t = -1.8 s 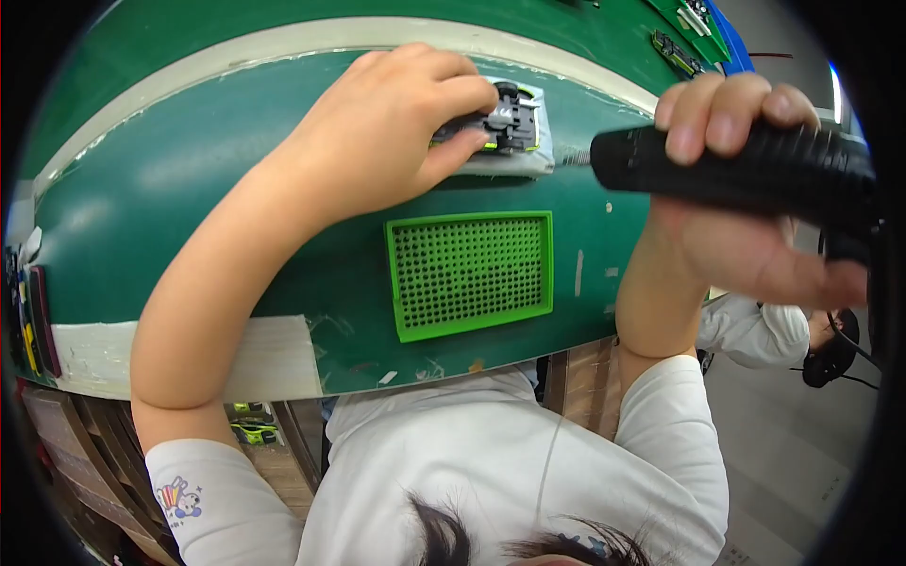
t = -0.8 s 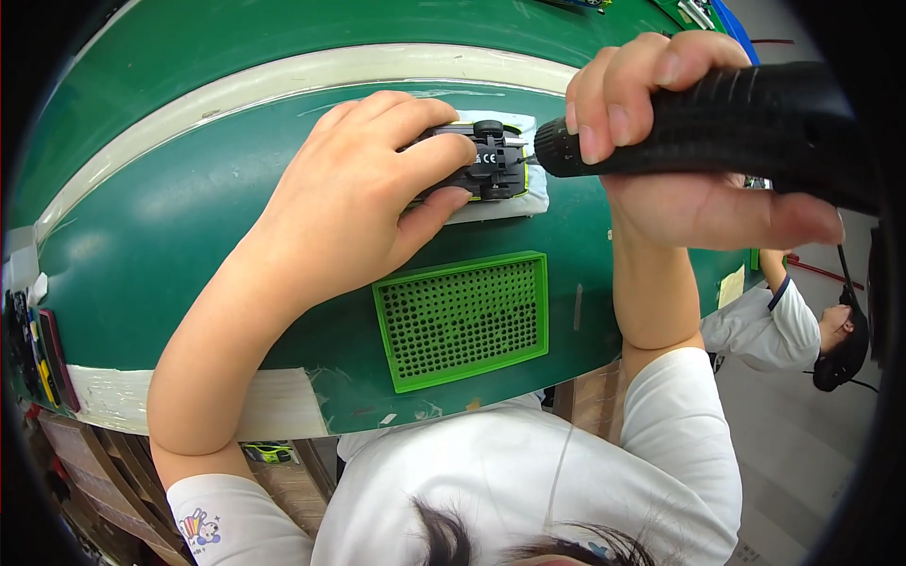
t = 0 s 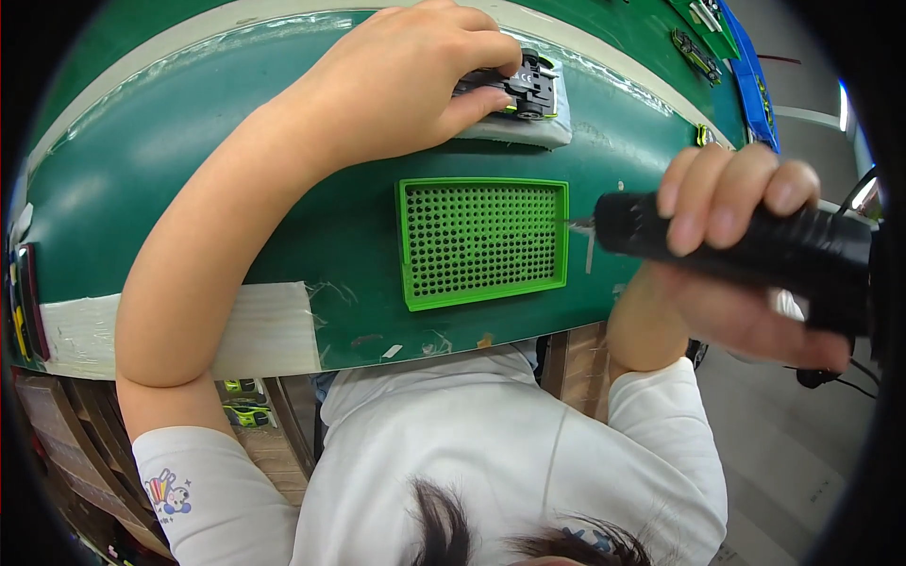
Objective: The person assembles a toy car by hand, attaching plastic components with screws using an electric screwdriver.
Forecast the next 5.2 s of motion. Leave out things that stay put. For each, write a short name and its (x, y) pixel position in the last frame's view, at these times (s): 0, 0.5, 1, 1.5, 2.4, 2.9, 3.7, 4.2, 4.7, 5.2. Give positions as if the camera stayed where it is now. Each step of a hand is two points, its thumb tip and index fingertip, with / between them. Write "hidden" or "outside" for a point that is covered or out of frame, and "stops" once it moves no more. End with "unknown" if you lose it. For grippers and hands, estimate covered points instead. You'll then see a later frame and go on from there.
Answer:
black electric screwdriver: (736, 243) (697, 252) (693, 246) (716, 228) (771, 140) (774, 148) (768, 129) (760, 127) (784, 152) (785, 153)
lime green and black toy car: (488, 85) (494, 86) (495, 84) (495, 80) (472, 53) stops
left hand: (498, 104)/(501, 73) (502, 100)/(503, 72) (503, 99)/(504, 70) (509, 102)/(509, 69) (544, 144)/(546, 130) (537, 143)/(548, 132) (530, 122)/(543, 108) (509, 127)/(537, 109) (526, 119)/(535, 99) (525, 115)/(535, 96)
right hand: (804, 411)/(786, 204) (761, 393)/(698, 204) (745, 395)/(661, 202) (796, 359)/(735, 177) (862, 313)/(827, 113) (854, 316)/(832, 140) (852, 259)/(829, 118) (852, 278)/(820, 119) unknown

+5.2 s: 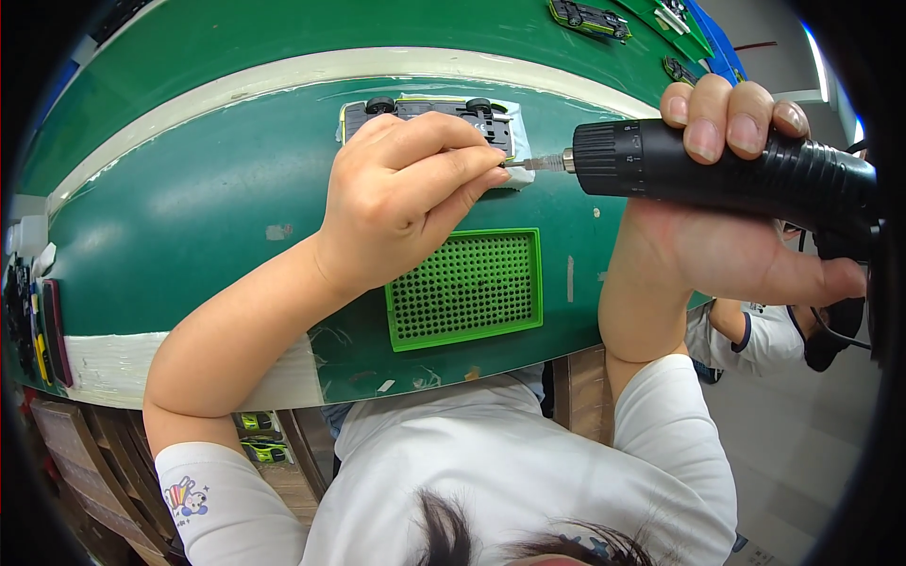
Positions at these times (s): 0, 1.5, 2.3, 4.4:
black electric screwdriver: (729, 170) outside outside (764, 130)
lime green and black toy car: (428, 125) (439, 149) (444, 150) (212, 143)
left hand: (487, 178)/(491, 160) (457, 265)/(422, 178) (466, 268)/(433, 180) (220, 74)/(192, 62)
right hand: (828, 361)/(798, 147) (821, 162)/outside (746, 160)/(375, 6) (841, 168)/(805, 100)

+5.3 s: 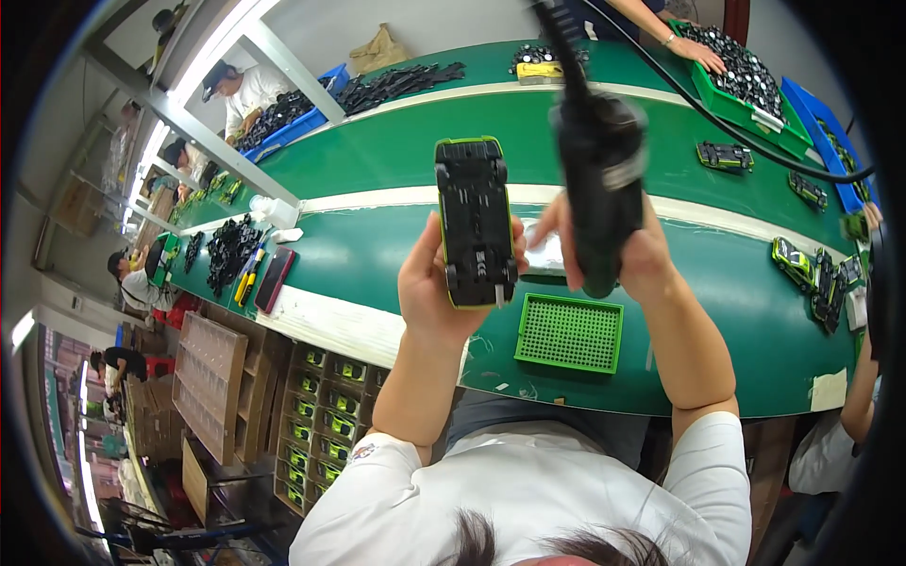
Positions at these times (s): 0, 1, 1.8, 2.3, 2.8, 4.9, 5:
black electric screwdriver: (600, 184) (618, 182) (546, 173) (570, 170) (567, 172) (846, 283) (852, 303)
lime green and black toy car: (474, 222) (477, 229) (515, 232) (517, 248) (510, 251) hidden hidden
left hand: (423, 214)/(488, 193) (425, 220)/(481, 193) (531, 244)/(509, 206) (502, 242)/(509, 207) (495, 243)/(503, 209) (321, 428)/(320, 437) (299, 400)/(299, 405)
right hand: (647, 225)/(553, 213) (641, 239)/(549, 212) (512, 260)/(545, 203) (534, 242)/(545, 201) (526, 243)/(535, 195) unknown

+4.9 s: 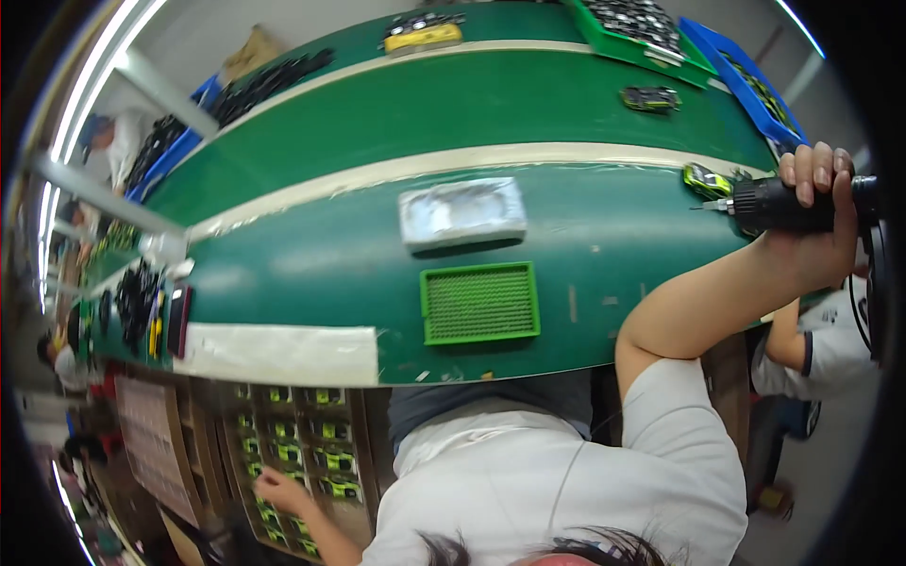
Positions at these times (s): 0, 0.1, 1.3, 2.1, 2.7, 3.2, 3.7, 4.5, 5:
black electric screwdriver: (800, 204) (810, 224) (801, 253) (654, 134) (605, 217) (563, 253) (566, 255) (565, 254) (579, 201)
lime green and black toy car: (650, 99) (650, 99) (636, 104) (456, 197) (446, 202) (445, 207) (446, 208) (443, 209) (438, 205)
left hand: (267, 464)/(270, 473) (234, 443)/(236, 448) (614, 132)/(607, 96) (459, 235)/(455, 199) (458, 225)/(457, 196) (460, 221)/(457, 195) (459, 219)/(456, 193) (461, 224)/(458, 197) (459, 227)/(453, 202)
right hand: (839, 183)/(829, 166) (853, 216)/(845, 197) (842, 275)/(839, 270) (693, 74)/(646, 69) (720, 253)/(592, 173) (645, 359)/(550, 211) (653, 342)/(553, 210) (633, 352)/(546, 221) (706, 265)/(564, 140)

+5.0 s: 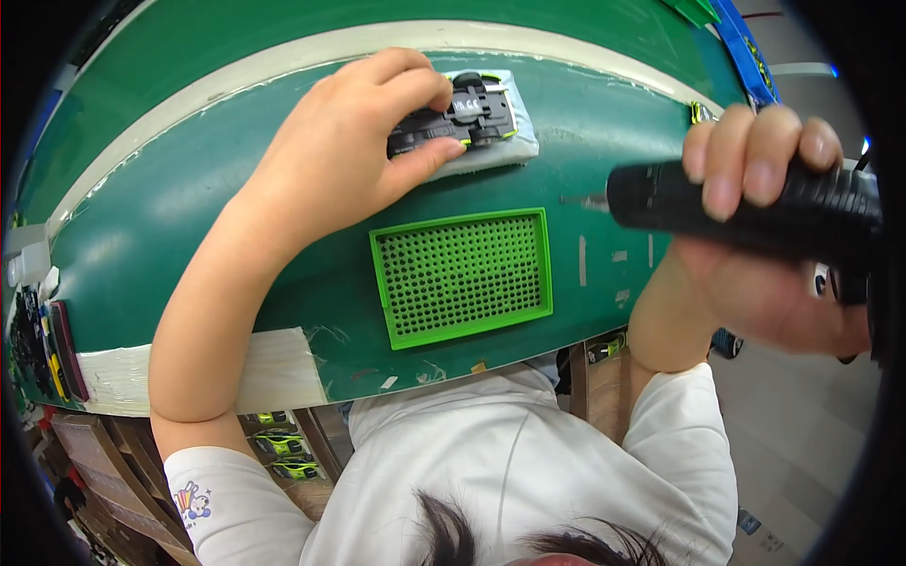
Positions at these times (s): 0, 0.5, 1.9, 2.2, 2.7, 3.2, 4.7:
black electric screwdriver: (743, 205) (697, 46) (694, 115) (531, 195) (519, 176) (539, 139) outside
lime green and black toy car: (446, 119) (450, 119) (455, 125) (447, 118) (455, 112) (430, 96) (422, 131)
left hand: (435, 146)/(427, 103) (443, 153)/(437, 107) (459, 143)/(446, 105) (461, 141)/(450, 102) (454, 141)/(449, 106) (426, 104)/(432, 83) (395, 187)/(361, 105)
right hand: (846, 392)/(813, 150) (849, 208)/outside (852, 312)/(711, 44) (791, 400)/(435, 100) (755, 360)/(423, 112) (727, 318)/(411, 119) unknown

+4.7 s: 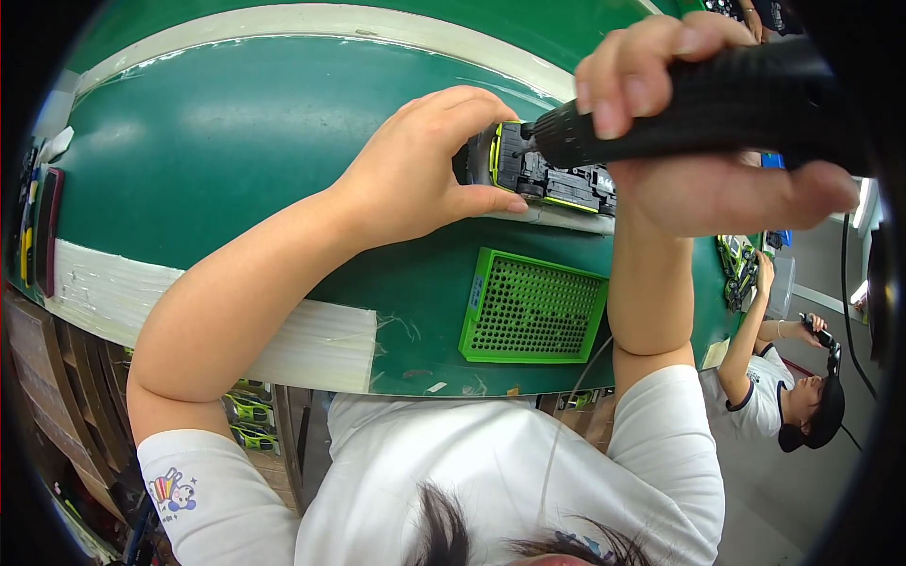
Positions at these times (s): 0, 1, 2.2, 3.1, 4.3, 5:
black electric screwdriver: (694, 110) (818, 199) (844, 202) (857, 265) (774, 155) (827, 254)
lime green and black toy car: (552, 170) (404, 62) (219, 128) (530, 182) (584, 320) (488, 306)
left hand: (501, 204)/(509, 117) (364, 76)/outside (227, 149)/(193, 96) (215, 159)/(565, 7) (610, 362)/(598, 159) (467, 347)/(464, 122)
right hand: (846, 295)/(700, 37) (847, 258)/(833, 153) unknown

